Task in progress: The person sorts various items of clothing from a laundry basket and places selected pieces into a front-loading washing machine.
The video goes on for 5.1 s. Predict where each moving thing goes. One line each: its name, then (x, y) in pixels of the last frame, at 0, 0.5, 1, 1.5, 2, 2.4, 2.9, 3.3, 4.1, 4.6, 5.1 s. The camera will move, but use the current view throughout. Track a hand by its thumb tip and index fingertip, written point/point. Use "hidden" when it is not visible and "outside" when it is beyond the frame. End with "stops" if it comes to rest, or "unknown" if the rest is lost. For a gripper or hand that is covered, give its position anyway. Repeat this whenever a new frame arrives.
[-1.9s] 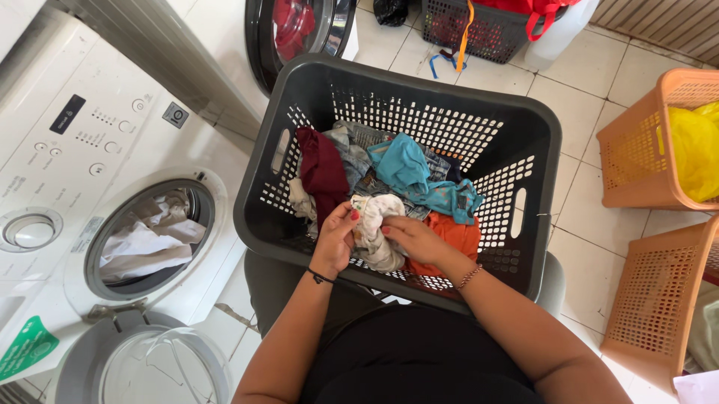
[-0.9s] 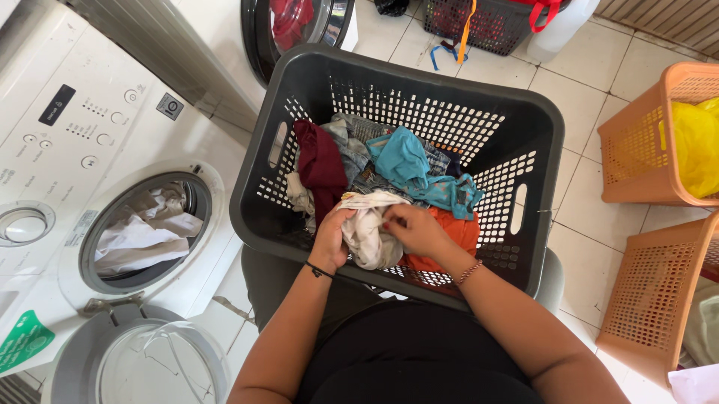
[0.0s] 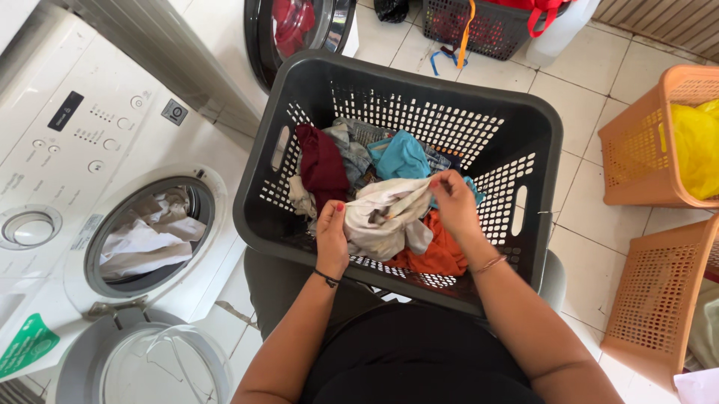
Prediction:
white garment with colorful print: (385, 217) (380, 229) (382, 227) (379, 226) (381, 223) (378, 223) (372, 228) (415, 214) (357, 215) (336, 231) (314, 209)
left hand: (338, 207)/(346, 211) (353, 211)/(359, 216) (342, 205)/(346, 203) (382, 229)/(377, 226) (344, 227)/(336, 223) (319, 222)/(309, 222) (379, 239)/(383, 224) (388, 234)/(387, 213) (342, 215)/(344, 200) (390, 228)/(388, 194) (329, 212)/(319, 173)
right hand: (432, 181)/(430, 180) (391, 236)/(393, 236) (404, 215)/(404, 213) (405, 211)/(400, 212) (411, 221)/(405, 223) (409, 202)/(419, 199) (385, 253)/(379, 242) (445, 198)/(433, 175) (421, 202)/(416, 183) (399, 220)/(393, 195) (351, 192)/(336, 164)

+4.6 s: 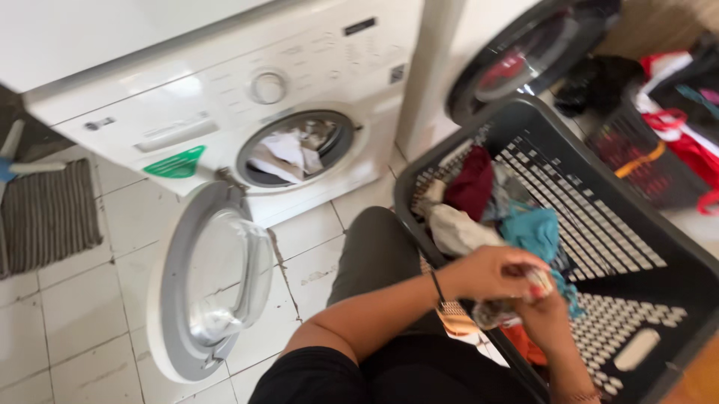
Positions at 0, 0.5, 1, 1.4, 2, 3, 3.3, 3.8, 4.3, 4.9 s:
white garment with colorful print: (494, 264) (536, 244) (424, 190) (338, 152) (345, 195) (316, 125) stops
blue denim jeans: (506, 194) (506, 194) (506, 194) (506, 194) (506, 194) (506, 194) (506, 194) (506, 194) (490, 244) (560, 250)
left hand: (534, 294)/(548, 266) (485, 243)/(496, 208) (417, 252)/(425, 193) (353, 182)/(350, 162) (342, 180)/(329, 181) (346, 180)/(348, 178) (367, 178)/(368, 170) (389, 199)/(399, 170) (400, 201)/(412, 178) (397, 200)/(408, 178)
right hand: (519, 290)/(529, 267) (551, 248)/(554, 219) (449, 204)/(455, 185) (399, 219)/(396, 186) (422, 244)/(423, 212) (426, 239)/(431, 210) (481, 328)/(480, 298) (472, 349)/(465, 316) (492, 287)/(493, 288) (638, 270)/(626, 274)

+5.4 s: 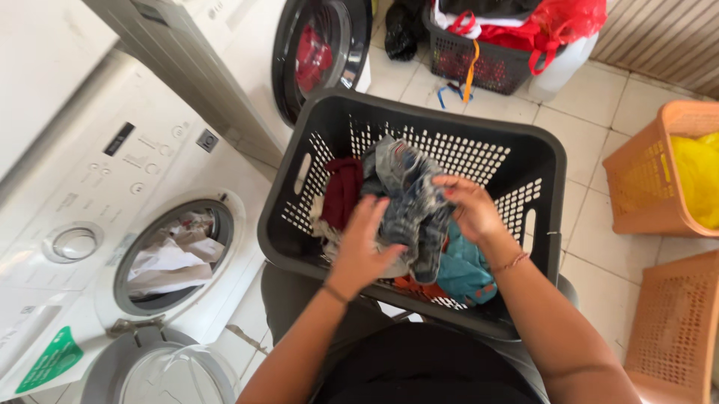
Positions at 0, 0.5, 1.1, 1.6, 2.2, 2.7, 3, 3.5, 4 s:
blue denim jeans: (407, 202) (404, 220) (413, 240) (396, 223) (398, 229) (406, 232) (392, 226) (381, 225) (399, 232)
left hand: (402, 248)/(383, 201) (397, 225)/(401, 220) (411, 238)/(398, 205) (386, 216)/(380, 218) (386, 232)/(372, 187) (395, 226)/(386, 209) (387, 214)/(374, 211) (357, 199)/(360, 197) (391, 216)/(389, 213)
right hand: (447, 195)/(437, 183) (419, 239)/(421, 199) (438, 220)/(423, 224) (426, 231)/(423, 213) (439, 227)/(432, 214) (440, 212)/(436, 197) (414, 241)/(416, 231) (405, 243)/(415, 231) (423, 226)/(420, 219)

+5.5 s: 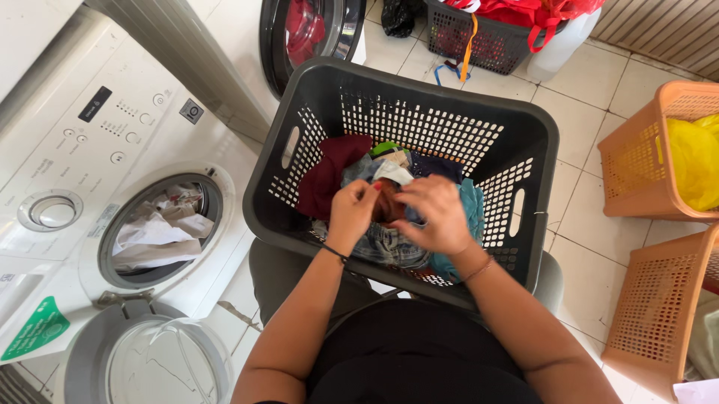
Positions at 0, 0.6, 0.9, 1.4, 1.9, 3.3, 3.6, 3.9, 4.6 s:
blue denim jeans: (385, 213) (390, 209) (395, 211) (392, 210) (398, 205) (392, 207) (391, 205) (400, 202) (391, 198)
left hand: (377, 185)/(374, 198) (355, 224)/(338, 174) (362, 222)/(355, 198) (369, 216)/(367, 184) (375, 213)/(367, 168) (377, 199)/(373, 205) (372, 196)/(371, 202) (383, 238)/(365, 178) (422, 230)/(401, 208)
right hand: (398, 222)/(403, 192) (440, 180)/(439, 178) (448, 179)/(451, 164) (410, 216)/(409, 204) (422, 195)/(422, 192) (402, 223)/(404, 210) (398, 214)/(400, 214) (409, 205)/(408, 199) (445, 188)/(450, 200)

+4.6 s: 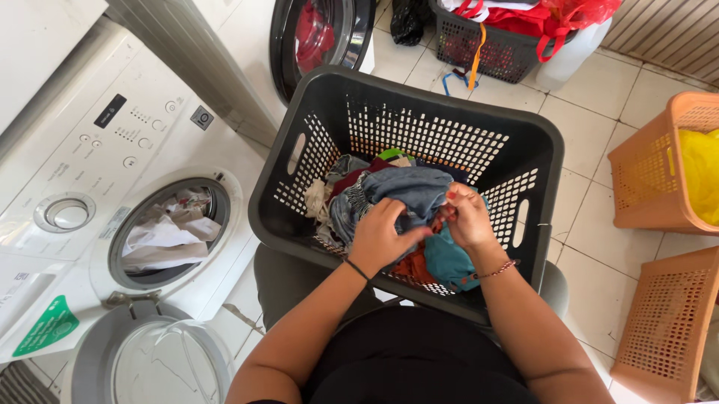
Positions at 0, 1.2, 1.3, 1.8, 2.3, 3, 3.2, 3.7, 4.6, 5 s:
blue denim jeans: (395, 202) (396, 207) (395, 206) (393, 199) (406, 206) (408, 206) (409, 209) (420, 212) (437, 219) (425, 215)
left hand: (426, 234)/(405, 212) (375, 180)/(375, 180) (370, 181)/(368, 180) (399, 201)/(394, 198) (397, 212)/(394, 185) (402, 207)/(405, 198) (390, 204)/(394, 200) (428, 258)/(413, 203) (416, 224)/(416, 196) (435, 217)/(426, 214)
right hand: (450, 193)/(455, 206) (438, 203)/(442, 196) (441, 198)/(443, 193) (408, 224)/(408, 212) (446, 200)/(448, 202) (422, 233)/(424, 228) (430, 221)/(430, 206) (454, 216)/(456, 215) (492, 205)/(478, 212) (461, 215)/(474, 233)

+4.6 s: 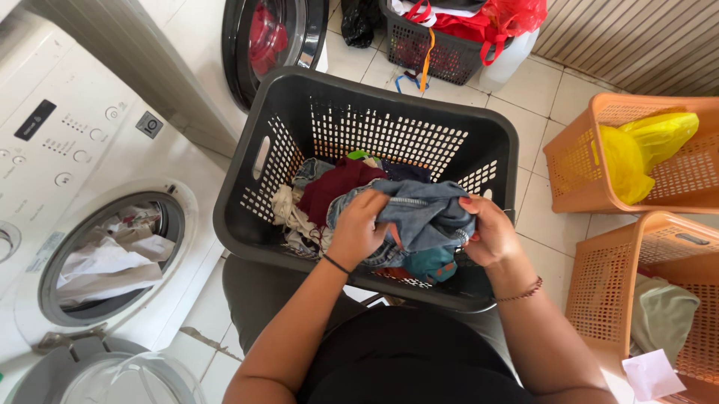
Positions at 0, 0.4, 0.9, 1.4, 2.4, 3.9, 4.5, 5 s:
blue denim jeans: (413, 217) (402, 213) (402, 204) (400, 206) (422, 214) (402, 208) (410, 213) (425, 220)
left hand: (393, 222)/(392, 194) (412, 214)/(404, 211) (406, 217)/(402, 221) (384, 221)/(385, 209) (376, 202)/(378, 195) (395, 213)/(398, 218) (393, 228)/(399, 208) (391, 214)/(386, 202)
right hand: (464, 200)/(452, 207) (435, 211)/(447, 228) (428, 226)/(430, 218) (416, 234)/(420, 230) (506, 217)/(510, 219) (420, 231)/(425, 231) (443, 236)/(444, 230) (491, 227)/(498, 243)

